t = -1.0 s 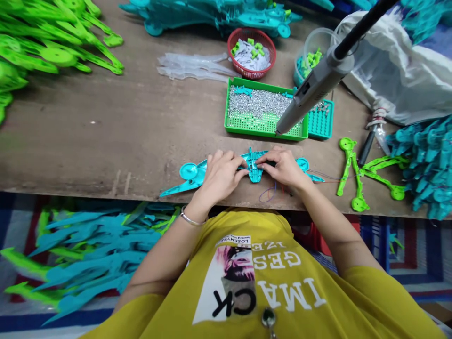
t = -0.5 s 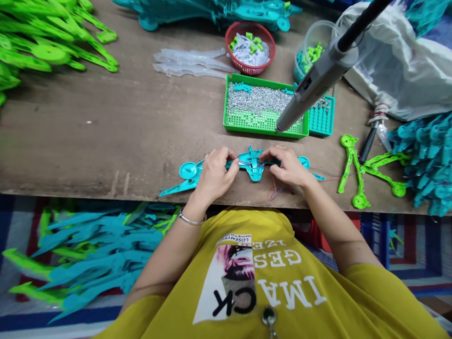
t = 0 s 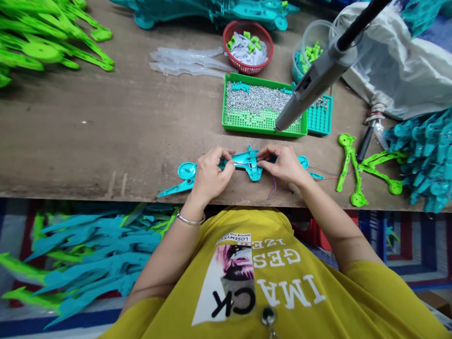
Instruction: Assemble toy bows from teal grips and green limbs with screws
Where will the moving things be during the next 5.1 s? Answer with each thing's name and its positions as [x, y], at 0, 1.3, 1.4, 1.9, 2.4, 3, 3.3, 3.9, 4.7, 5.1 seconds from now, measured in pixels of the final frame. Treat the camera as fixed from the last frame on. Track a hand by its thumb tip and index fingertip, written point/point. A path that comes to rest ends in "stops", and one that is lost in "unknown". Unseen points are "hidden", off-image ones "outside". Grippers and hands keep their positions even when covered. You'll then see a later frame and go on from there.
thin red and blue wire: [260, 164] [242, 167] [238, 166] [222, 164] [219, 165] [214, 164] [213, 167] [199, 168] [263, 156] [261, 152]
green bow limb half: hidden hidden hidden hidden hidden hidden hidden hidden outside [36, 154]
left hand: [230, 162]/[230, 163] [222, 168]/[221, 171] [215, 168]/[213, 170] [158, 165]/[145, 164] [160, 156]/[139, 161] [151, 155]/[133, 158] [141, 160]/[137, 169] [165, 171]/[165, 170] outside unknown
right hand: [260, 163]/[256, 161] [262, 164]/[260, 155] [262, 164]/[260, 154] [287, 176]/[284, 177] [270, 186]/[274, 186] [276, 155]/[279, 157] [281, 159]/[281, 160] [211, 181]/[205, 158] [259, 152]/[253, 148] [258, 149]/[252, 146]

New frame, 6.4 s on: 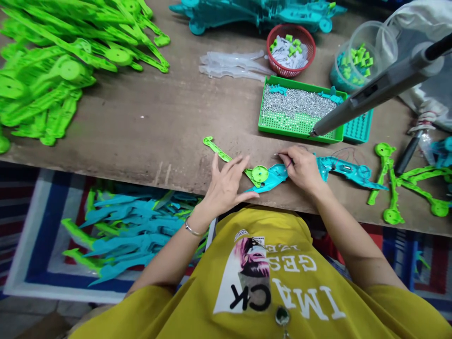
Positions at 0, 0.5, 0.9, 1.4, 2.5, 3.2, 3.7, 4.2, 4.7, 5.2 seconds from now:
thin red and blue wire: [287, 157] [249, 158] [246, 158] [248, 160] [252, 166] [248, 165] [248, 167] stops
left hand: [261, 197]/[254, 159] [238, 166]/[240, 169] [242, 170]/[241, 171] [233, 172]/[226, 163] [236, 168]/[232, 162] [244, 165]/[233, 165] [242, 171]/[233, 161] stops
right hand: [281, 155]/[277, 156] [246, 166]/[238, 150] [240, 165]/[245, 168] [242, 165]/[245, 169] [245, 167]/[249, 171] [249, 171]/[248, 171] [243, 167]/[245, 171] [244, 168]/[242, 171] [248, 169]/[243, 170] [249, 171]/[242, 169]

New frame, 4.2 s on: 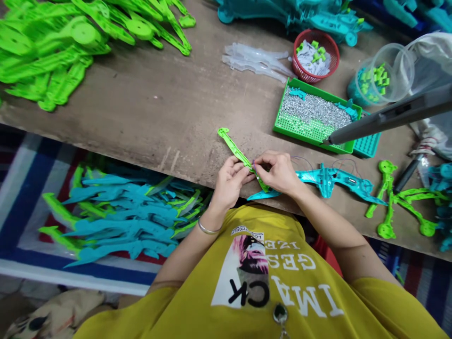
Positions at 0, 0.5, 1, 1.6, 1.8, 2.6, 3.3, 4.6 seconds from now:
thin red and blue wire: [256, 168] [256, 166] [256, 165] [251, 171] [245, 169] [246, 161] hidden [234, 153]
left hand: [255, 167]/[245, 158] [258, 169]/[243, 160] [257, 170]/[245, 160] [257, 169]/[246, 161] [256, 170]/[245, 161] [249, 160]/[239, 158] [247, 166]/[238, 159] [247, 159]/[237, 154]
right hand: [255, 166]/[252, 169] [259, 167]/[253, 168] [259, 170]/[252, 167] [257, 171]/[242, 162] [245, 168]/[237, 172] [248, 156]/[237, 158] [244, 166]/[228, 168] [237, 150]/[228, 149]

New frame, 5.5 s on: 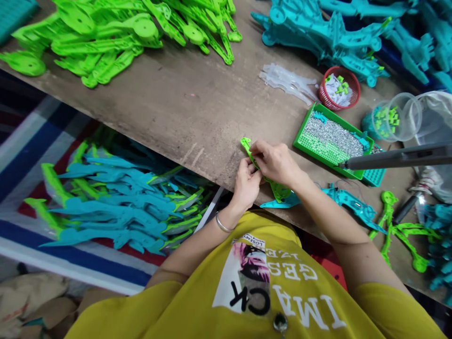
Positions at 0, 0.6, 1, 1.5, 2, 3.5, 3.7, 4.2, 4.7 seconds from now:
thin red and blue wire: [254, 160] [260, 165] [268, 175] [273, 181] [276, 182] [293, 188] [293, 186] [294, 187] [297, 186]
left hand: [266, 168]/[257, 162] [269, 168]/[257, 164] [268, 169]/[256, 163] [274, 179]/[256, 163] [274, 181]/[256, 161] [286, 202]/[291, 182] [286, 202]/[289, 185] [284, 201]/[293, 188] [283, 200]/[295, 189]
right hand: [257, 156]/[250, 154] [266, 161]/[254, 149] [275, 184]/[271, 176] [276, 191]/[271, 191] [283, 187]/[281, 190] [296, 187]/[291, 188] [297, 187]/[294, 189] [302, 195]/[292, 193] [306, 190]/[298, 191]

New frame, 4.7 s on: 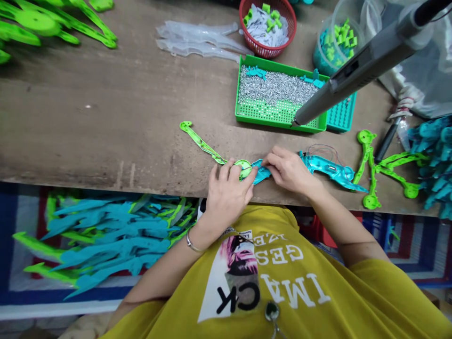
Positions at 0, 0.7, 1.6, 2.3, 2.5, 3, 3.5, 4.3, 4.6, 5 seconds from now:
thin red and blue wire: [258, 164] [269, 165] [271, 166] [271, 165] [271, 167] [272, 166] [272, 166] [271, 167] [273, 166] [235, 165]
translucent plastic blade insert: [198, 47] [198, 47] [198, 47] [205, 52] [200, 84] [197, 159] [202, 160] [207, 160] stops
left hand: [248, 184]/[257, 169] [248, 184]/[258, 168] [248, 190]/[251, 168] [200, 61]/[192, 50] [199, 89]/[193, 87] [212, 163]/[191, 147] [215, 165]/[177, 134] [220, 167]/[185, 131] [205, 159]/[187, 132] [224, 179]/[225, 163]
right hand: [268, 165]/[262, 168] [285, 164]/[275, 165] [286, 169]/[278, 167] [286, 166]/[280, 168] [286, 166]/[281, 168] [286, 166]/[281, 169] [286, 167]/[280, 170] [286, 166]/[280, 169] [287, 167]/[282, 167] [235, 166]/[235, 167]

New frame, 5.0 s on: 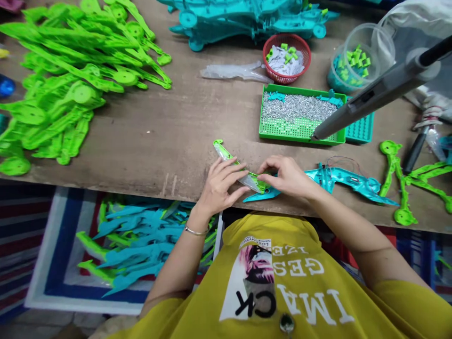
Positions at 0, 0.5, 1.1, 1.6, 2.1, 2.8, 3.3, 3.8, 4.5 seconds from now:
left hand: [249, 188]/[250, 174] [251, 190]/[250, 173] [250, 188]/[253, 167] [249, 188]/[250, 164] [249, 186]/[248, 160] [246, 185]/[253, 167] [245, 184]/[253, 166] [244, 184]/[253, 166] [225, 79]/[227, 71]

